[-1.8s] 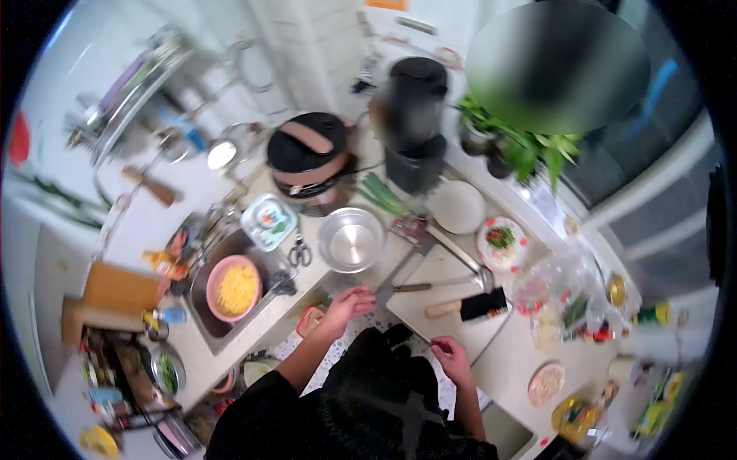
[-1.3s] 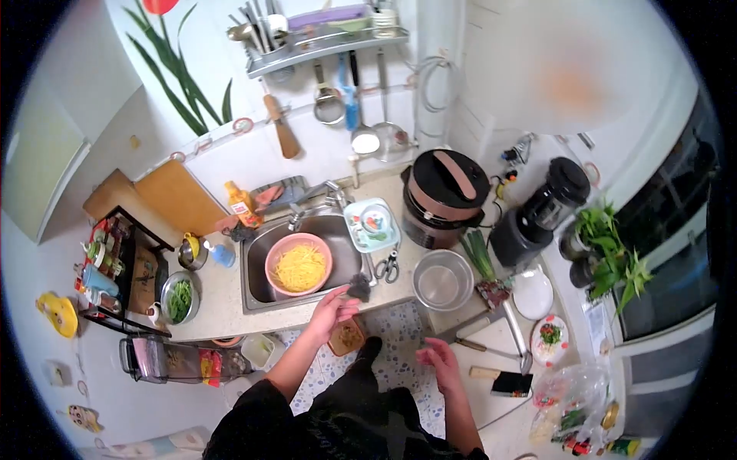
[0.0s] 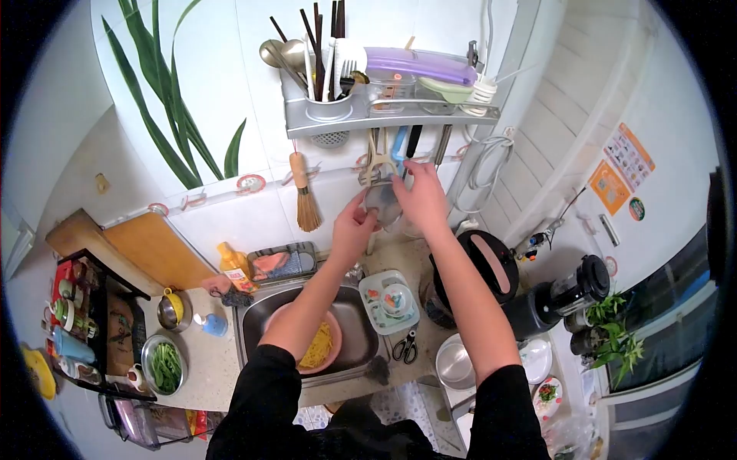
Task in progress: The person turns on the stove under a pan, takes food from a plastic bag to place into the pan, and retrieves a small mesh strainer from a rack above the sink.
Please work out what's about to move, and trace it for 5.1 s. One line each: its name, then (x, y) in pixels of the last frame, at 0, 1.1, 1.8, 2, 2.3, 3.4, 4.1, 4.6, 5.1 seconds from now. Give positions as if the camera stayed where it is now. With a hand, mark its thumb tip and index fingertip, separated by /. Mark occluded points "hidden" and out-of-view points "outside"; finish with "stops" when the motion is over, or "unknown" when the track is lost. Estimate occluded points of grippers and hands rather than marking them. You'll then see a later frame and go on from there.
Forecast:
small metal mesh strainer: (381, 204) (358, 322) (354, 328) (354, 329) (351, 328) (499, 447) outside outside outside
left hand: (376, 212)/(368, 190) (349, 329)/(346, 312) (343, 337)/(343, 323) (342, 337)/(342, 324) (340, 335)/(337, 321) (465, 407)/(470, 402) outside outside outside
right hand: (398, 177)/(407, 166) (385, 167)/(388, 168) (385, 170)/(389, 170) (380, 171)/(385, 171) (375, 202)/(381, 194) outside outside outside outside

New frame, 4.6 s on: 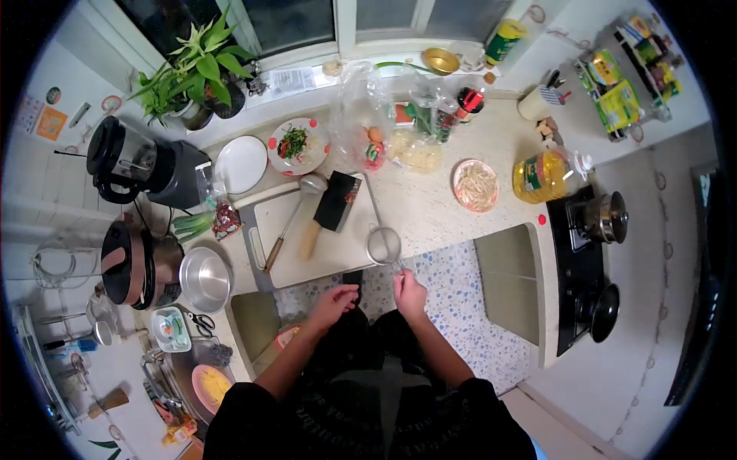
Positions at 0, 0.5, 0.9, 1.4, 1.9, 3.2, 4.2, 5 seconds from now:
small metal mesh strainer: (383, 245) (370, 237) (411, 215) (468, 259) (521, 368) (572, 363) (589, 357) (597, 348)
left hand: (352, 295)/(357, 288) (337, 268)/(342, 263) (355, 258)/(362, 254) (407, 265)/(414, 264) (488, 331)/(490, 318) (583, 336)/(574, 340) (598, 340)/(591, 338) (590, 335)/(587, 330)
right hand: (395, 277)/(401, 274) (381, 269)/(389, 268) (417, 250)/(406, 259) (467, 296)/(449, 297) (502, 388)/(495, 382) (562, 361)/(563, 356) (578, 360)/(578, 357) (584, 355)/(582, 351)

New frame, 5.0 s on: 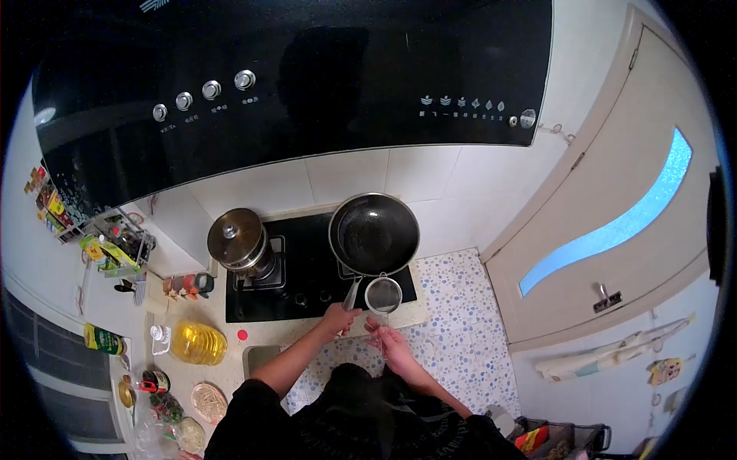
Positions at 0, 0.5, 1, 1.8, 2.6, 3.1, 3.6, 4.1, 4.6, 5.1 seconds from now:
small metal mesh strainer: (383, 296) (373, 300) (376, 300) (368, 304) (363, 309) (359, 312) stops
black frying pan with metal handle: (373, 235) (364, 243) (373, 236) (368, 241) (354, 238) (357, 234) (348, 241) (355, 238) (347, 240) (359, 236)
left hand: (361, 309)/(352, 316) (354, 305)/(342, 312) (354, 313)/(348, 316) (347, 313)/(339, 315) (336, 304)/(325, 309) (337, 314)/(329, 317) (329, 306)/(319, 313) (334, 317)/(327, 321) (330, 307)/(320, 313) (333, 317)/(326, 320)
right hand: (383, 328)/(375, 336) (376, 332)/(366, 341) (379, 333)/(367, 338) (378, 335)/(370, 344) (381, 334)/(368, 347) (378, 338)/(365, 350) stops

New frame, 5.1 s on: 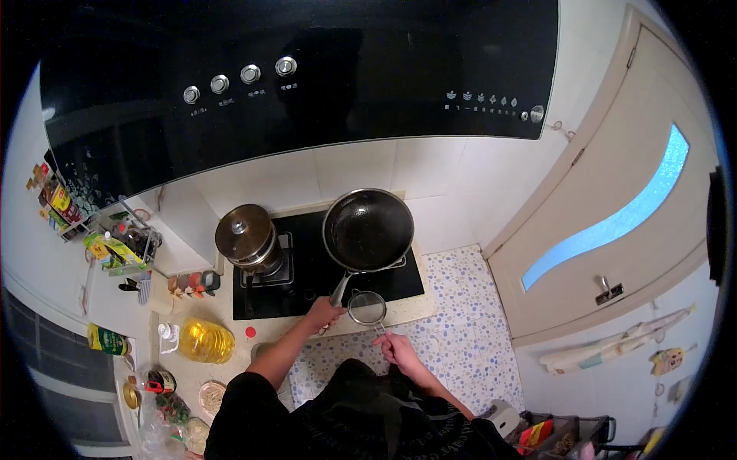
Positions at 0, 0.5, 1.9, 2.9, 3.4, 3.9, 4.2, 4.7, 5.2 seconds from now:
left hand: (345, 311)/(338, 313) (340, 298)/(330, 304) (342, 304)/(336, 306) (338, 296)/(327, 305) (341, 299)/(332, 300) (346, 304)/(339, 306) (347, 299)/(339, 302) (341, 302)/(335, 304) (346, 296)/(338, 303)

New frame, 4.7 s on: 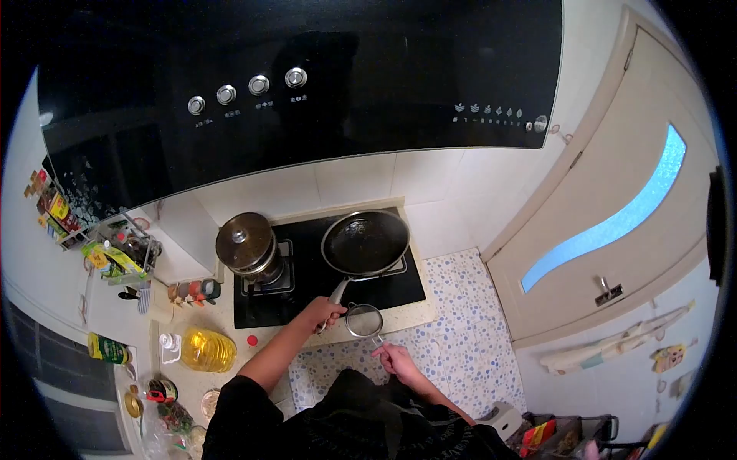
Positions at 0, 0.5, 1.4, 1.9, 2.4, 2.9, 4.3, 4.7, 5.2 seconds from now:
black frying pan with metal handle: (365, 244) (361, 231) (369, 230) (363, 236) (371, 229) (362, 234) (369, 234) (369, 235) (367, 228)

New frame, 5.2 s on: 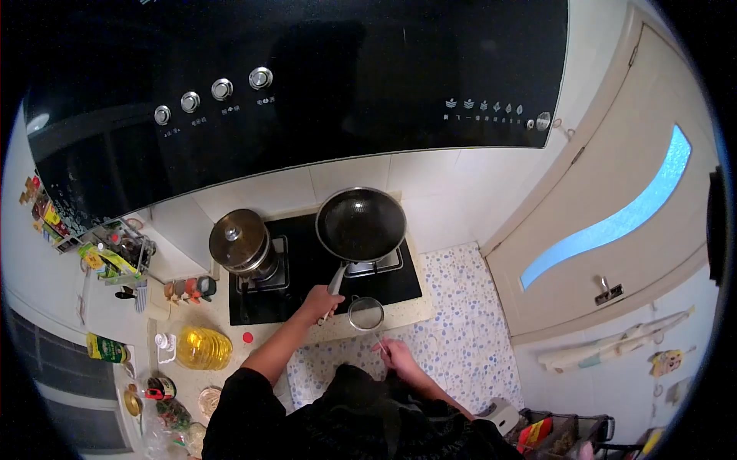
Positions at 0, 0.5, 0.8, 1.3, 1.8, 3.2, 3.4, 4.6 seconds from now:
small metal mesh strainer: (366, 314) (365, 313) (369, 314) (375, 314) (379, 315) (374, 315) (373, 315) (397, 298)
black frying pan with metal handle: (360, 225) (359, 200) (363, 218) (370, 230) (369, 227) (369, 231) (369, 231) (377, 235)
left hand: (344, 297)/(336, 301) (340, 281)/(331, 285) (347, 291)/(340, 295) (360, 298)/(352, 303) (358, 299)/(353, 304) (360, 300)/(354, 308) (361, 300)/(354, 308) (382, 297)/(379, 306)
right hand: (385, 339)/(374, 351) (384, 336)/(373, 350) (387, 337)/(376, 350) (392, 339)/(381, 350) (397, 340)/(385, 352) (393, 340)/(381, 351) (392, 338)/(380, 351) (419, 319)/(408, 333)

